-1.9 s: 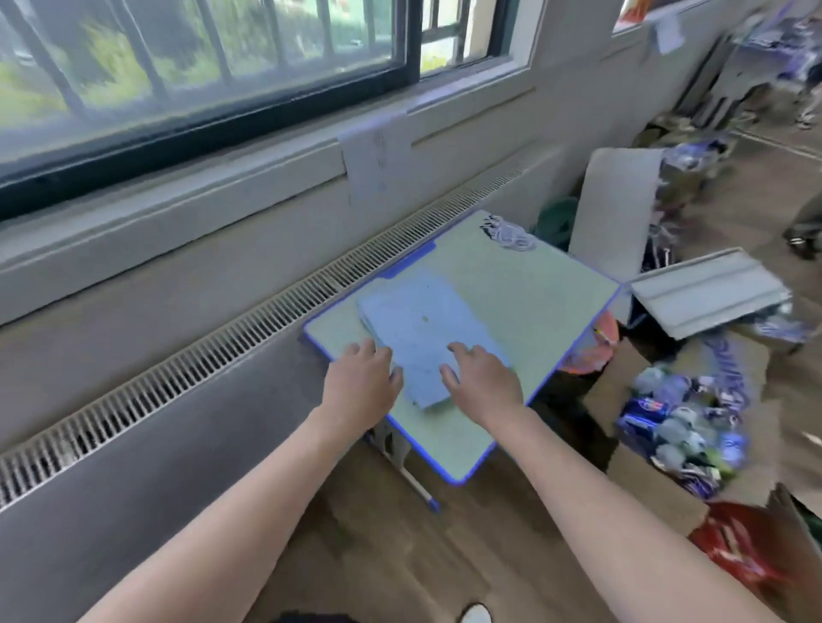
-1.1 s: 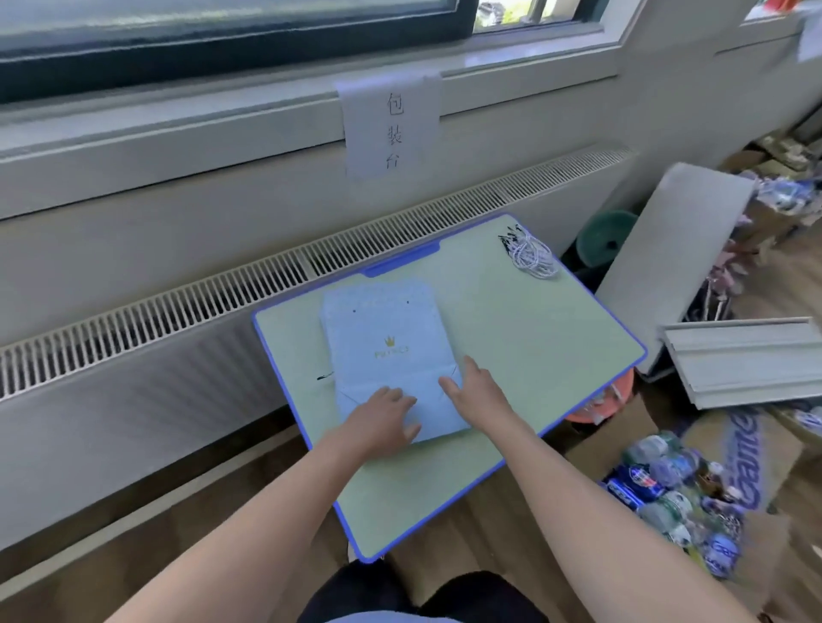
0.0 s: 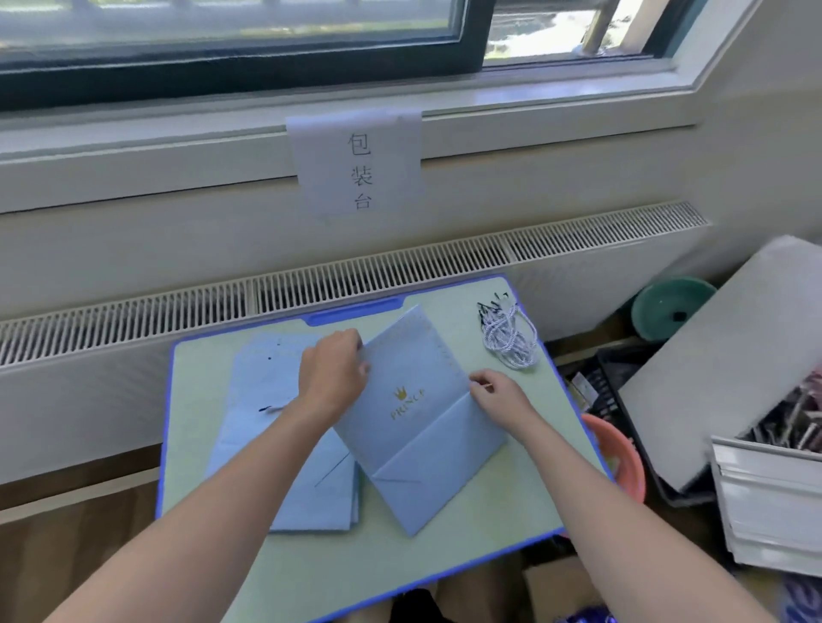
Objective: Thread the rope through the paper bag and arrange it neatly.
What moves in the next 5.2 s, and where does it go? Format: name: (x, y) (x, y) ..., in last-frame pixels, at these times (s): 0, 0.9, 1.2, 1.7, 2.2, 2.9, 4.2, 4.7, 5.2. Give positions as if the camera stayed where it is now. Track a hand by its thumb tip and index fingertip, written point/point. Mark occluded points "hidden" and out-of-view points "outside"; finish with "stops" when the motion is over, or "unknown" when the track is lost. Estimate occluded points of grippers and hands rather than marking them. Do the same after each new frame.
light blue paper bag: (408, 417) (433, 410) (422, 411) (423, 432) (418, 428) (407, 417) (423, 386) (418, 393) (396, 387)
white rope with black tips: hidden (470, 336) (420, 392) (428, 404) (419, 397) (398, 391) (455, 364) (444, 394) (422, 363)
left hand: (359, 355)/(354, 352) (391, 358)/(411, 369) (407, 356)/(405, 383) (417, 390)/(415, 388) (408, 388)/(413, 372) (386, 361)/(417, 329) (412, 356)/(413, 370) (428, 339)/(425, 361) (368, 338)/(365, 346)
right hand: (472, 389)/(466, 383) (464, 316)/(457, 325) (415, 391)/(399, 384) (441, 358)/(444, 374) (432, 355)/(425, 355) (433, 333)/(427, 331) (456, 341)/(450, 321) (445, 344)/(432, 321) (431, 390)/(434, 408)

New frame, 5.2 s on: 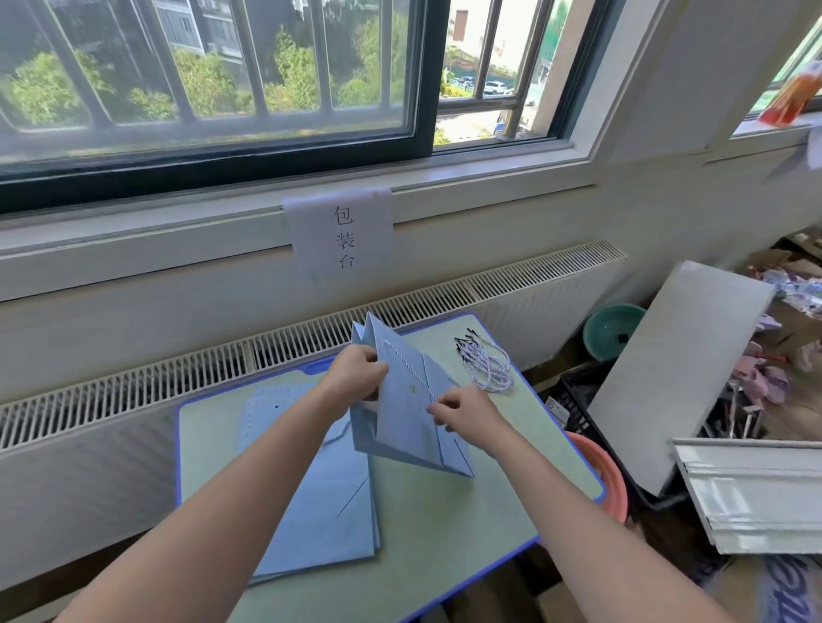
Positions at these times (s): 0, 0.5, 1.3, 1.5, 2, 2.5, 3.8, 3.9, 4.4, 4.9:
light blue paper bag: (405, 405) (403, 403) (402, 394) (398, 387) (402, 381) (421, 368) (392, 395) (391, 402) (381, 421) (389, 416)
white rope with black tips: (421, 385) (425, 356) (415, 358) (412, 357) (427, 338) hidden hidden hidden hidden hidden
white rope with black tips: (339, 434) (339, 434) (339, 434) (339, 434) (339, 434) (339, 434) (417, 371) (415, 371) (441, 380) (413, 420)
left hand: (376, 368)/(376, 372) (385, 374)/(395, 378) (389, 387)/(400, 381) (384, 378)/(392, 380) (408, 378)/(403, 390) (388, 345)/(390, 356) (355, 344)/(362, 350) (358, 349)/(366, 354) (360, 364)/(362, 365) (375, 366)/(391, 338)
right hand: (432, 408)/(436, 423) (414, 394)/(415, 394) (411, 407)/(407, 407) (389, 402)/(406, 400) (418, 384)/(422, 377) (448, 357)/(439, 358) (457, 368)/(448, 375) (460, 369)/(446, 358) (501, 334)/(500, 325) (421, 348)/(412, 335)

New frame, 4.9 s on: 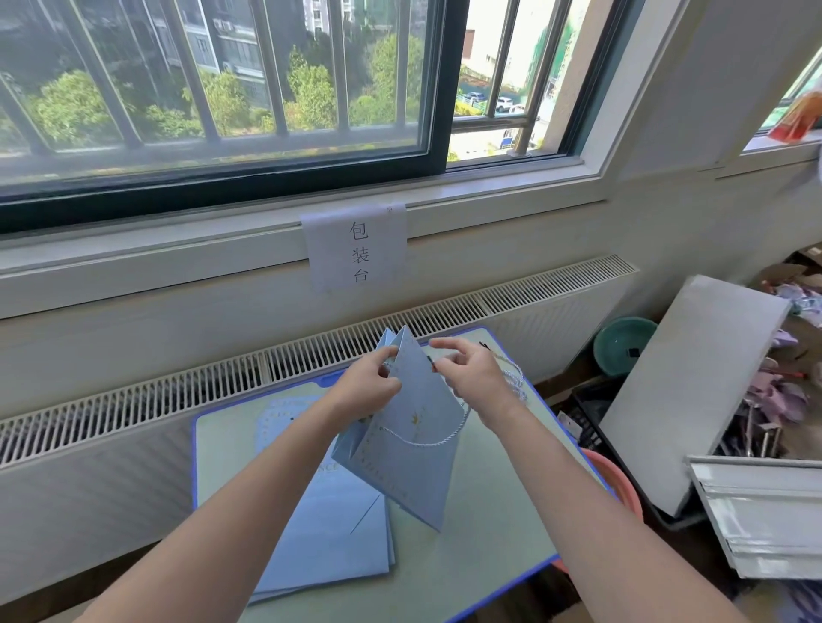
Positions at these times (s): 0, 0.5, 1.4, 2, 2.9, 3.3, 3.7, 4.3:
light blue paper bag: (406, 430) (420, 424) (424, 438) (434, 411) (416, 403) (444, 400) (457, 401) (462, 394)
white rope with black tips: hidden hidden hidden hidden hidden (416, 394) (413, 394) (446, 396)
white rope with black tips: (443, 437) (448, 430) (441, 417) (468, 415) (455, 399) hidden hidden hidden
left hand: (392, 380)/(408, 352) (406, 378)/(423, 340) (414, 356)/(418, 367) (404, 379)/(418, 354) (407, 359)/(407, 322) (418, 366)/(421, 375) (407, 384)/(401, 377) (452, 394)/(450, 389)
right hand: (438, 362)/(429, 350) (433, 356)/(425, 356) (422, 383)/(422, 358) (463, 368)/(461, 363) (462, 363)/(463, 371) (473, 362)/(477, 372) (494, 361)/(497, 372) (493, 354)/(495, 365)

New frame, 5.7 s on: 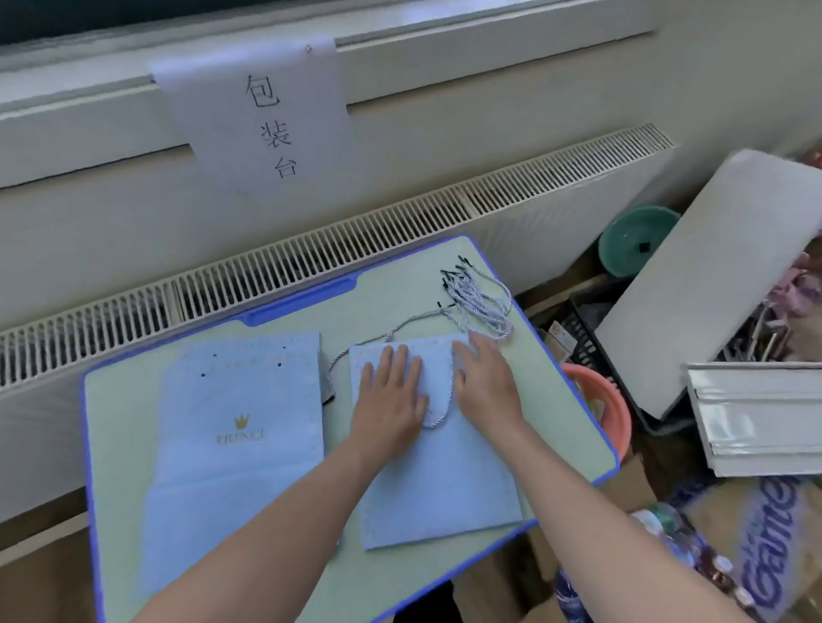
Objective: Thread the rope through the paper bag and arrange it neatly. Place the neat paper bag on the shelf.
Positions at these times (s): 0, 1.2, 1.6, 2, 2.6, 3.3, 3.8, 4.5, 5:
light blue paper bag: (434, 439) (416, 416) (428, 425) (386, 387) outside hidden hidden hidden hidden
white rope with black tips: (437, 417) (409, 391) (410, 412) (362, 376) outside hidden hidden hidden hidden
left hand: (416, 402)/(406, 380) (424, 446)/(415, 409) (383, 412)/(388, 365) (316, 361)/(280, 309) outside unknown
right hand: (464, 370)/(459, 352) (461, 414)/(477, 389) (490, 394)/(489, 399) (476, 357)/(471, 361) outside unknown

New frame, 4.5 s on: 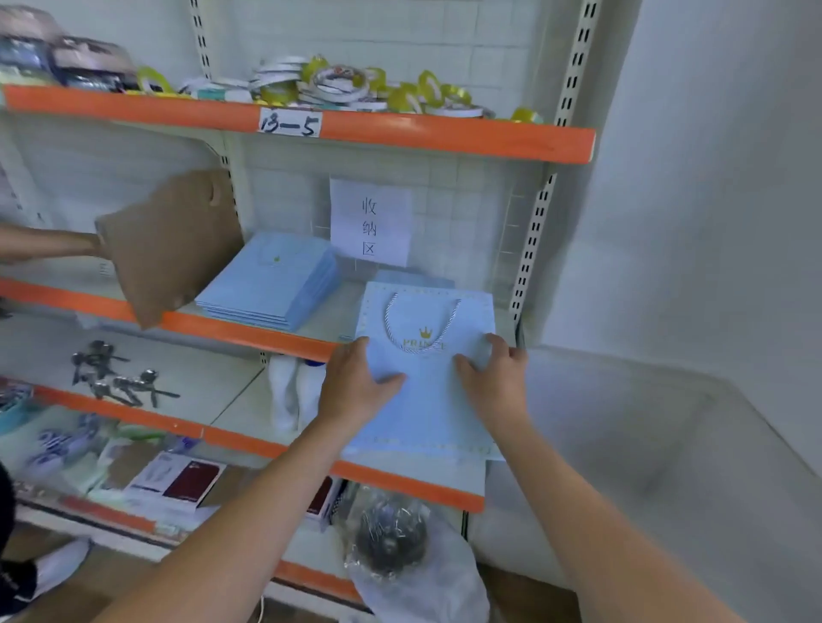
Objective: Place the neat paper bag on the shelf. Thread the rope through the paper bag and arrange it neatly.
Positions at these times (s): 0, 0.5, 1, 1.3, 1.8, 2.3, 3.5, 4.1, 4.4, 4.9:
light blue paper bag: (424, 369) (400, 308) (402, 310) (402, 310) (396, 307) (396, 307) hidden hidden hidden hidden
white rope with black tips: (419, 344) (397, 292) (400, 296) (400, 299) (394, 290) (394, 290) hidden hidden hidden hidden
left hand: (403, 372)/(366, 336) (386, 308)/(361, 287) (390, 309)/(367, 289) (401, 317)/(374, 294) (438, 309)/(427, 291) (582, 403)/(568, 396) unknown
right hand: (460, 359)/(486, 336) (421, 306)/(440, 298) (420, 311)/(440, 306) (423, 311)/(437, 315) (453, 312)/(464, 308) (604, 427)/(619, 436) unknown

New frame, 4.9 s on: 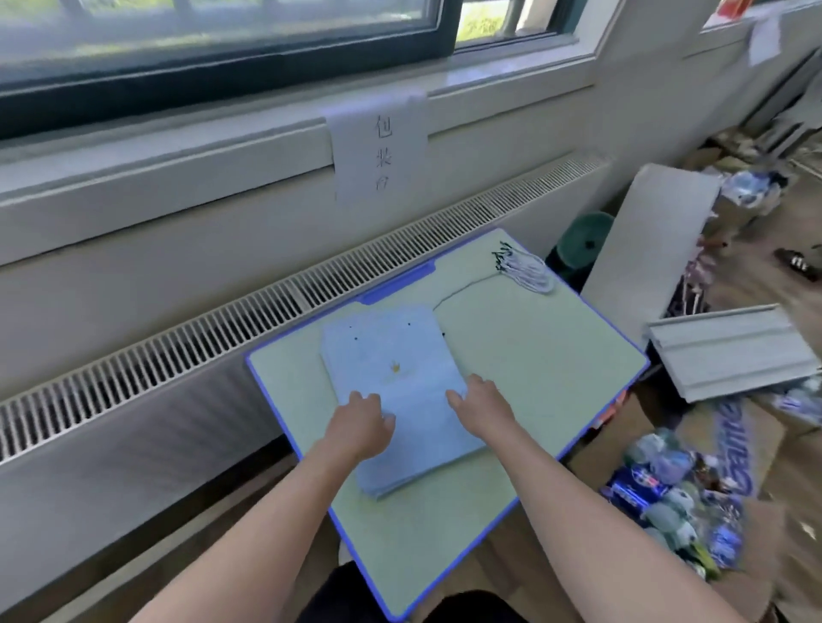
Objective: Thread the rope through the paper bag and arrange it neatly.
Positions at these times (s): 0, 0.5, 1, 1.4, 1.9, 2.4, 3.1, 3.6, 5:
light blue paper bag: (402, 396) (395, 388) (459, 362) (485, 363) (477, 364) (478, 353) (494, 340) (492, 339) (496, 319)
white rope with black tips: (460, 289) (460, 289) (460, 289) (460, 289) (453, 295) (465, 264) (477, 289) (468, 290) (487, 265)
left hand: (388, 411)/(371, 406) (388, 406)/(367, 404) (411, 335)/(394, 322) (451, 309)/(445, 310) (436, 308)/(436, 310) (438, 302)/(442, 287) (472, 287)/(475, 294) (467, 277)/(477, 277) (471, 255)/(479, 255)
right hand: (450, 390)/(470, 387) (437, 386)/(455, 378) (514, 332)/(510, 331) (525, 325)/(525, 320) (481, 282)/(462, 275) (489, 254)/(485, 252) (500, 277)/(495, 272) (485, 291)/(480, 284) (497, 265)/(481, 251)

